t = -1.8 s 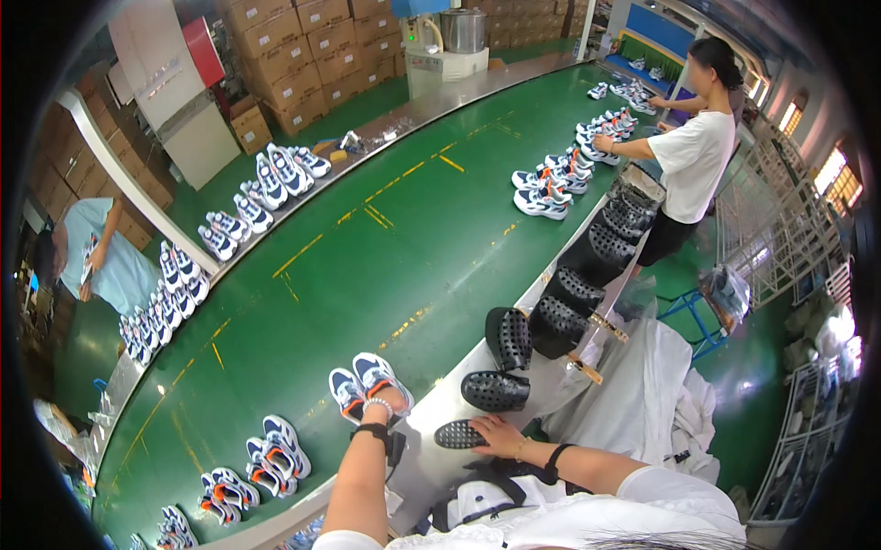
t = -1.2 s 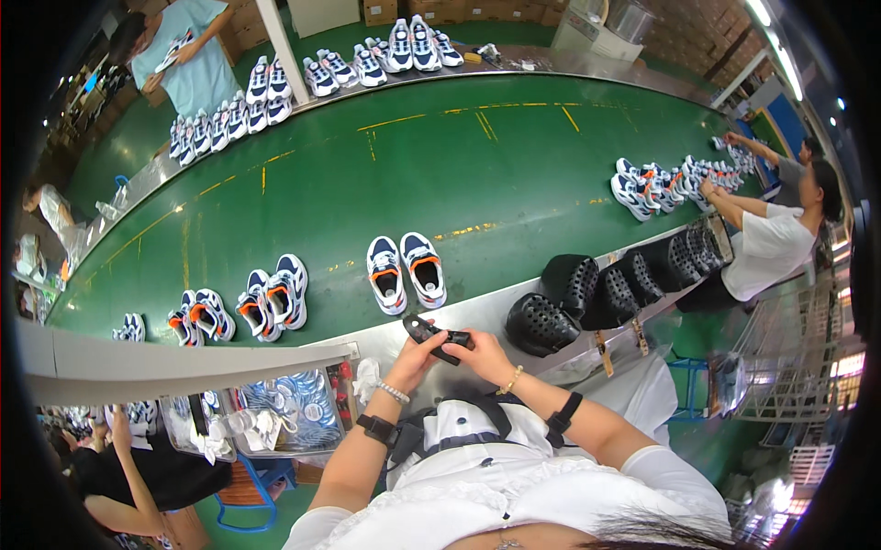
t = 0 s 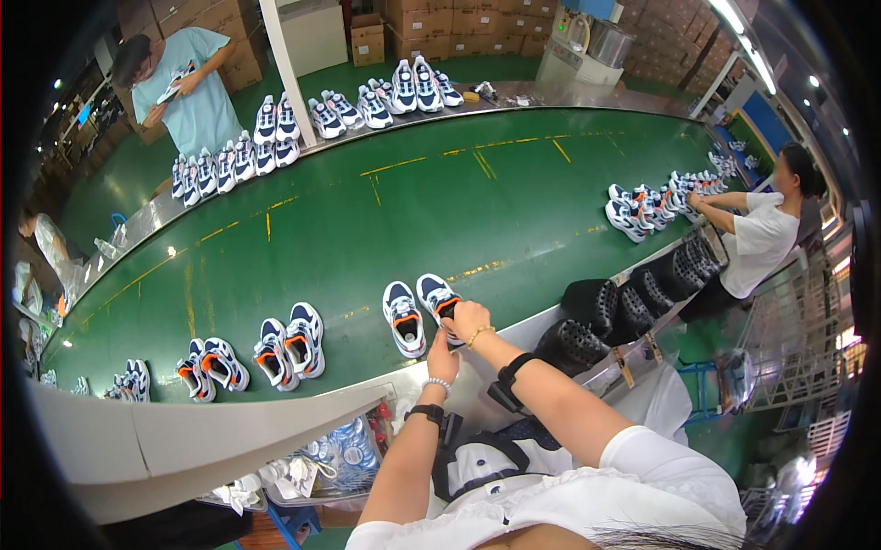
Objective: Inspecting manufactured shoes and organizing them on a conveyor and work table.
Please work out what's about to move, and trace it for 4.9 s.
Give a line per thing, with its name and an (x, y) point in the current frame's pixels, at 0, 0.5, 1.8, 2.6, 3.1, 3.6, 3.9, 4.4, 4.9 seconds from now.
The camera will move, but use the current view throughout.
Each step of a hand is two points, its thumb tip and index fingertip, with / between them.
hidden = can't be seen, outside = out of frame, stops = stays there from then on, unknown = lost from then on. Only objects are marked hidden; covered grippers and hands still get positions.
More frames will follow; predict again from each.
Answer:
white and navy sneaker: (442, 304) (428, 306) (418, 306) (414, 322) (431, 322) (428, 324) (426, 326) (420, 327) (399, 315)
white and navy sneaker: (403, 319) (403, 319) (403, 319) (403, 319) (403, 319) (403, 319) (403, 319) (403, 319) (356, 324)
left hand: (455, 352)/(443, 327) (435, 354)/(434, 333) (426, 352)/(421, 339) (410, 359)/(396, 347) (417, 351)/(403, 334) (421, 364)/(410, 353) (417, 369)/(408, 359) (409, 363)/(375, 342) (387, 338)/(364, 321)
right hand: (441, 319)/(459, 313) (432, 323)/(442, 320) (417, 321)/(424, 326) (616, 340)/(598, 340) (762, 300)/(723, 328) (839, 328)/(801, 402) (823, 315)/(790, 386) (822, 334)/(786, 402) (827, 339)/(787, 402)

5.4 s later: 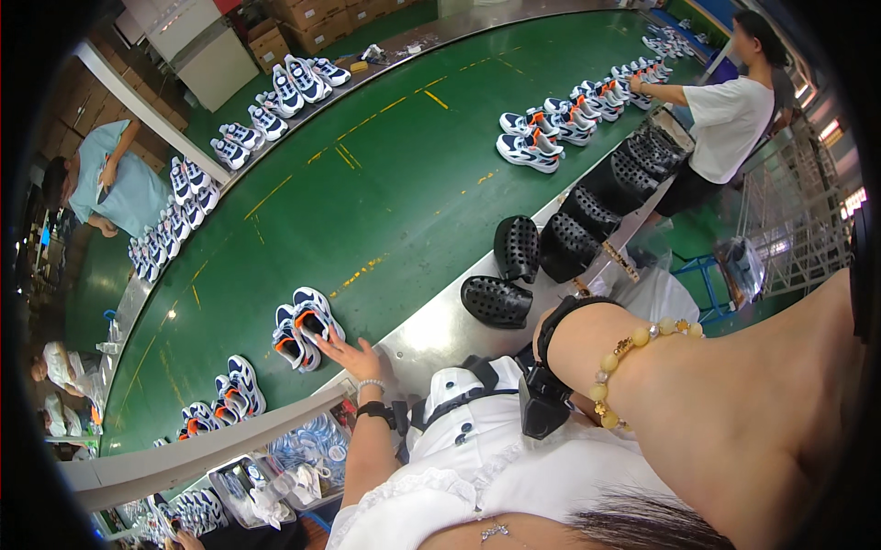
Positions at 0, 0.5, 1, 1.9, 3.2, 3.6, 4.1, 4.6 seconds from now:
white and navy sneaker: (318, 318) (303, 334) stops
white and navy sneaker: (295, 338) (282, 355) stops
white and navy sneaker: (527, 154) (527, 154) (527, 154) (527, 154) (437, 181) (375, 238) (380, 274) (373, 291)
white and navy sneaker: (530, 133) (530, 133) (530, 133) (530, 133) (449, 148) (390, 212) (387, 258) (387, 258)
left hand: (355, 342)/(325, 328) (375, 349)/(352, 329) (379, 355)/(358, 334) (383, 361)/(363, 345) (370, 374)/(351, 359) (367, 364)/(355, 348) (386, 299)/(384, 285) (389, 273)/(377, 259)

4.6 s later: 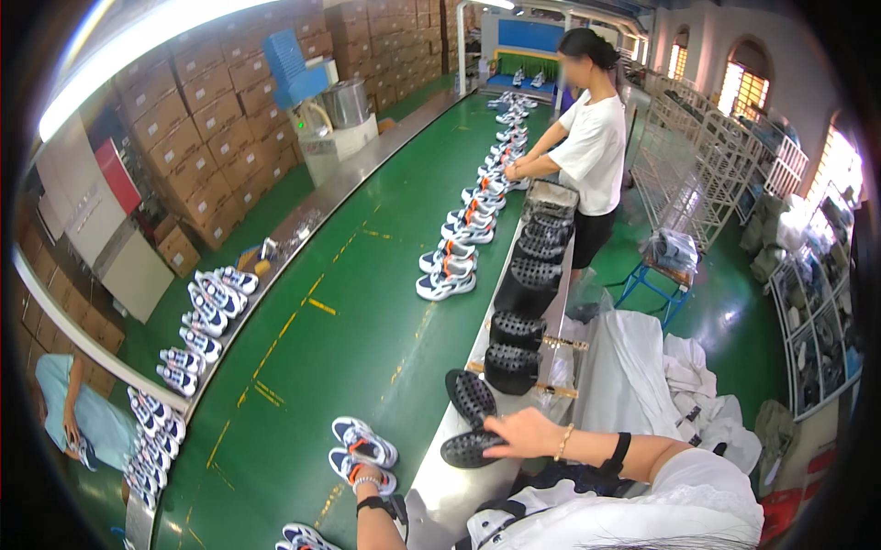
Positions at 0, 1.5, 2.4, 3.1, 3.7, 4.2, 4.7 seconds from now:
white and navy sneaker: (361, 472) (356, 493) (348, 491) (350, 484) (338, 485) (329, 513) (329, 513)
white and navy sneaker: (365, 441) (365, 441) (365, 441) (365, 441) (347, 453) (366, 475) (374, 478)
black perforated shoe insert: (474, 448) (418, 489) hidden hidden hidden hidden hidden
black perforated shoe insert: (471, 396) (471, 396) (471, 396) (471, 396) (472, 385) (476, 377) (452, 398)
left hand: (367, 455)/(351, 445) (357, 491)/(335, 485) (369, 492)/(360, 490) (342, 469)/(336, 462) (359, 459)/(353, 458) (411, 483)/(383, 483) (405, 493)/(395, 494)
right hand: (487, 455)/(492, 429) (422, 500)/(434, 479) (373, 495)/(378, 485) (426, 465)/(407, 453) (475, 409)/(492, 376) (484, 401)/(492, 365) (474, 404)/(460, 396)

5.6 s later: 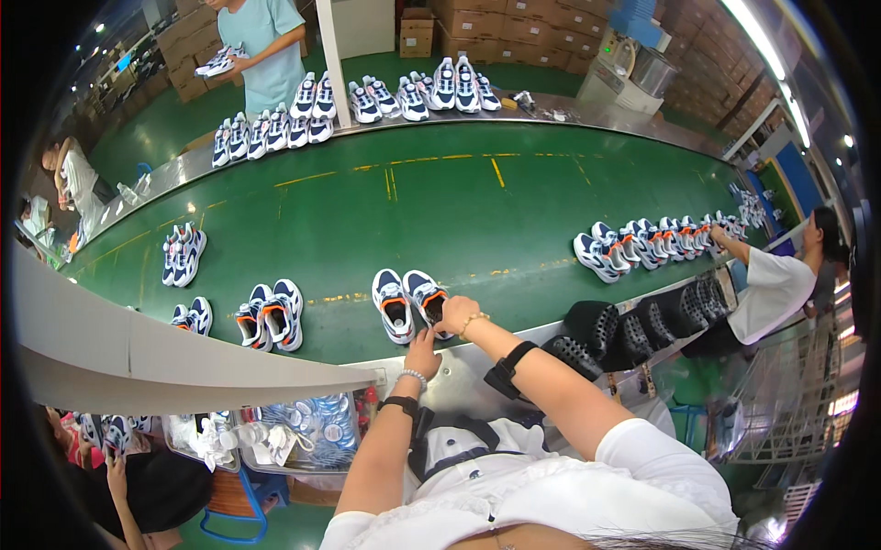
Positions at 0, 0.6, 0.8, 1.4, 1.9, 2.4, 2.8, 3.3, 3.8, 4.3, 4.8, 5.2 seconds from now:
white and navy sneaker: (427, 300) (422, 299) (420, 300) (422, 297) (422, 296) (361, 297) stops
white and navy sneaker: (595, 257) (595, 257) (595, 257) (595, 257) (595, 257) (595, 257) (595, 257) (563, 268) (495, 276) (484, 283) (475, 301) (476, 302)
white and navy sneaker: (611, 247) (611, 247) (611, 247) (611, 247) (611, 247) (611, 247) (611, 247) (582, 257) (521, 285) (499, 290) stops
black perforated shoe insert: (574, 357) (574, 357) (574, 357) (574, 357) (574, 357) (570, 359) (551, 363) (551, 367) (555, 364) (564, 365) (555, 316) (493, 318)
left hand: (436, 355)/(431, 326) (431, 359)/(425, 333) (439, 352)/(428, 333) (431, 332)/(425, 321) (429, 331)/(422, 317) (477, 295)/(482, 272) (588, 258)/(599, 248) (577, 262)/(576, 259) (506, 294)/(509, 290) (488, 319)/(486, 291) (487, 328)/(482, 324) (459, 313)/(451, 303)
right hand: (432, 326)/(449, 315) (428, 311)/(428, 314) (428, 309)/(431, 311) (418, 305)/(429, 310) (428, 299)/(435, 305) (592, 357)/(603, 346) (576, 384)/(586, 362) (576, 391)/(586, 365) (577, 381)/(596, 370) (580, 385)/(601, 372) (571, 338)/(589, 341) (502, 327)/(516, 323)

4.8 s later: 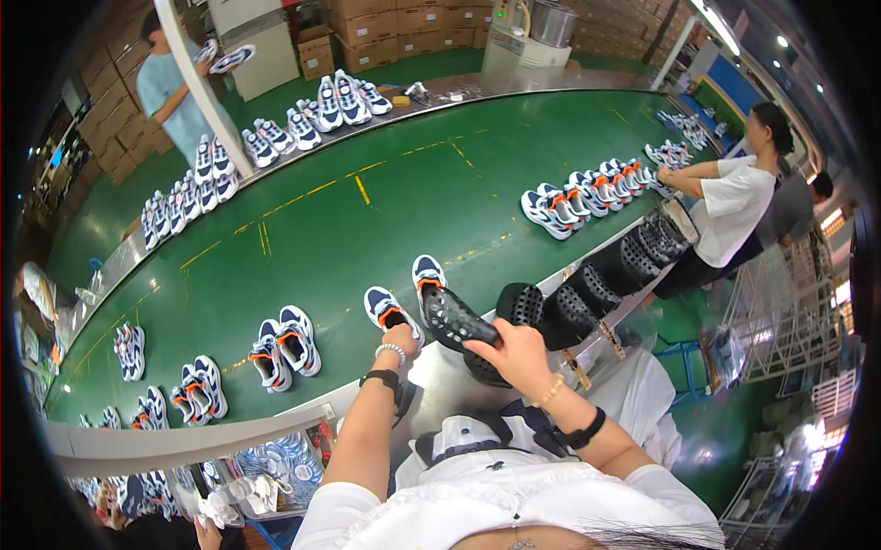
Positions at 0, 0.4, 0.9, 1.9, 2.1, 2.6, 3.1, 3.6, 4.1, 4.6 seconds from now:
white and navy sneaker: (392, 318) (385, 322) (374, 320) (366, 322) (360, 320) (362, 330) (360, 330) (356, 337) (330, 339) (330, 339)
white and navy sneaker: (429, 285) (429, 285) (429, 285) (429, 285) (429, 285) (429, 285) (429, 285) (429, 285) (400, 302) (388, 316)
black perforated shoe insert: (456, 320) (408, 332) hidden hidden hidden hidden hidden hidden hidden hidden
black perforated shoe insert: (523, 305) (523, 305) (523, 305) (523, 305) (523, 305) (512, 307) (522, 308) (558, 288) (579, 302) (552, 304)
left hand: (410, 342)/(406, 339) (371, 338)/(361, 330) (372, 327)/(366, 324) (365, 330)/(358, 320) (372, 332)/(354, 319) (377, 334)/(360, 314) (372, 336)/(359, 303) (374, 339)/(360, 325) (413, 344)/(397, 310) (415, 342)/(393, 331)
right hand: (466, 346)/(493, 341) (408, 345)/(422, 336) (377, 332)/(392, 331) (371, 336)/(376, 340) (367, 342)/(372, 342) (499, 320)/(525, 297) (513, 327)/(546, 294) (556, 307)/(575, 284) (591, 316)/(586, 305) (567, 315)/(561, 300)

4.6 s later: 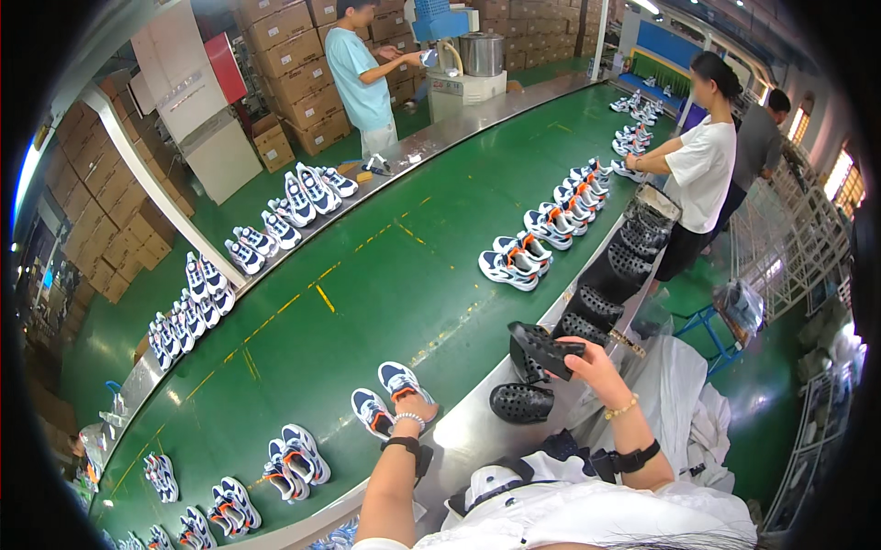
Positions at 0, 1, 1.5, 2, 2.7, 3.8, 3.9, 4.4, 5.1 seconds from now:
white and navy sneaker: (406, 389) (400, 398) (394, 400) (393, 405) (393, 403) (371, 411) stops
white and navy sneaker: (508, 271) (508, 271) (508, 271) (508, 271) (508, 271) (508, 271) (508, 271) (508, 271) (479, 298)
white and navy sneaker: (522, 254) (522, 254) (522, 254) (522, 254) (522, 254) (522, 254) (522, 254) (522, 254) (503, 280)
left hand: (437, 408)/(414, 403) (424, 444)/(411, 427) (418, 451)/(408, 428) (412, 454)/(403, 435) (410, 443)/(400, 434) (396, 442)/(380, 426) (405, 429)/(389, 412) (487, 310)/(481, 286) (506, 304)/(493, 299)
right hand: (562, 359)/(554, 345) (397, 421)/(415, 404) (401, 416)/(406, 415) (398, 413)/(402, 416) (391, 418)/(400, 419) (562, 388)/(528, 382) (618, 355)/(585, 349) (694, 255)/(670, 249) (715, 219)/(697, 206)

